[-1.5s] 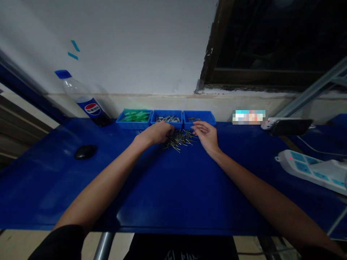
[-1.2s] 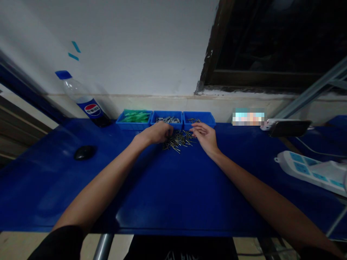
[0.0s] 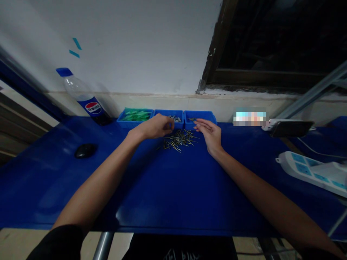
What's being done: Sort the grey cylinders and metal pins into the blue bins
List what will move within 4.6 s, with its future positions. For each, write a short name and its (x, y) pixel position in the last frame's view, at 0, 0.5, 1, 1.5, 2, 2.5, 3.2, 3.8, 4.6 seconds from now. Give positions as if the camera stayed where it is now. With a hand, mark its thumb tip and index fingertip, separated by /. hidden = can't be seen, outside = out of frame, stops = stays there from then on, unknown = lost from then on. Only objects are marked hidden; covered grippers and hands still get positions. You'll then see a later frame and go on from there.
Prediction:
left hand: (170, 132)/(172, 132) (158, 145)/(166, 141) (155, 141)/(165, 138) (157, 138)/(164, 139) (173, 135)/(176, 135) (180, 134)/(181, 133) unknown
right hand: (195, 125)/(195, 121) (195, 127)/(194, 124) (193, 128)/(192, 126) (192, 128)/(191, 127) (188, 132)/(187, 128) (184, 136)/(185, 133) (193, 127)/(195, 120) (192, 128)/(192, 124) (187, 131)/(187, 130)

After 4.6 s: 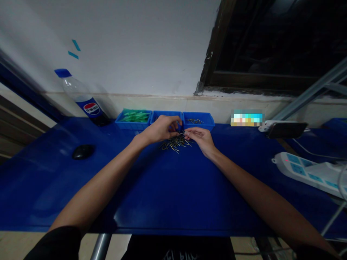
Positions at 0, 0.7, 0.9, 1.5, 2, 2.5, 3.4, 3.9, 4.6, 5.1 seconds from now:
left hand: (176, 134)/(181, 127) (164, 136)/(170, 136) (164, 133)/(170, 134) (175, 133)/(179, 129) (162, 136)/(169, 135) (163, 136)/(168, 138) (175, 133)/(177, 128) (178, 135)/(179, 131) (167, 136)/(171, 138) (166, 135)/(170, 137)
right hand: (186, 132)/(186, 131) (193, 127)/(192, 124) (193, 127)/(191, 125) (184, 135)/(183, 131) (195, 126)/(195, 121) (193, 127)/(193, 124) (183, 136)/(182, 134) (183, 135)/(182, 133) (193, 127)/(193, 123) (192, 127)/(192, 124)

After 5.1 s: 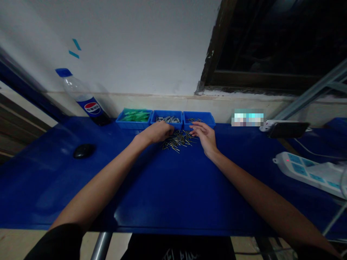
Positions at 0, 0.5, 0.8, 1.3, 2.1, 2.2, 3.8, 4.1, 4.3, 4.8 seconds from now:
left hand: (166, 135)/(170, 137) (173, 132)/(178, 129) (178, 133)/(180, 130) (165, 136)/(171, 136) (172, 131)/(175, 131) (175, 130)/(177, 130) (169, 135)/(177, 135) unknown
right hand: (193, 127)/(193, 124) (191, 129)/(189, 126) (183, 135)/(183, 132) (193, 128)/(194, 120) (190, 130)/(189, 127) (190, 130)/(188, 127) (191, 128)/(192, 121) (190, 129)/(191, 125) stops

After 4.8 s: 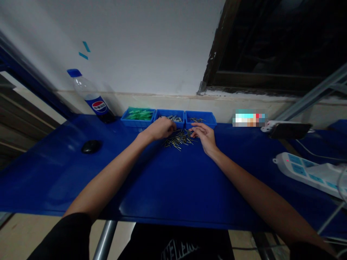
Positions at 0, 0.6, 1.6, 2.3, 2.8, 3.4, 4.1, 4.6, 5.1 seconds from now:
left hand: (170, 131)/(175, 132) (178, 133)/(182, 134) unknown

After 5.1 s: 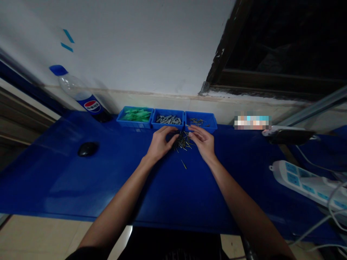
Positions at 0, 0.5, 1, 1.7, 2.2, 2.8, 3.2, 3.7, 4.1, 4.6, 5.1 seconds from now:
left hand: (177, 135)/(178, 131) (169, 129)/(174, 129) (172, 122)/(177, 122) (179, 140)/(180, 142) (183, 147)/(183, 145) (181, 147)/(182, 147) (181, 141)/(182, 140) (179, 144)/(179, 139) (167, 148)/(171, 143) (167, 145)/(172, 144) (169, 145)/(175, 145)
right hand: (189, 134)/(190, 127) (175, 156)/(175, 147) (176, 146)/(179, 139) (188, 150)/(187, 147) (188, 147)/(186, 148) (193, 131)/(194, 124) (191, 139)/(189, 134) (190, 140)/(192, 135) (193, 138)/(196, 128) (195, 137)/(196, 131) (195, 138)/(195, 132)

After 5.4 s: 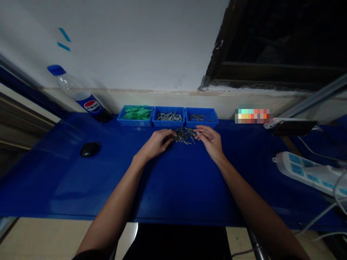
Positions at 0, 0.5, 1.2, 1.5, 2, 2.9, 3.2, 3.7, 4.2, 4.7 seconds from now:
left hand: (173, 139)/(177, 138) (183, 143)/(184, 138) (169, 137)/(174, 136) (170, 137)/(175, 135) (174, 132)/(173, 129) (166, 142)/(172, 139) (167, 139)/(172, 139) (181, 138)/(178, 134) (182, 140)/(181, 135) (171, 138)/(175, 138)
right hand: (196, 133)/(196, 128) (185, 143)/(184, 139) (193, 135)/(194, 125) (193, 136)/(192, 127) (192, 136)/(191, 130) (195, 133)/(197, 123) (196, 132)/(196, 125) (189, 139)/(187, 135) (188, 140)/(187, 137) (194, 134)/(194, 125)

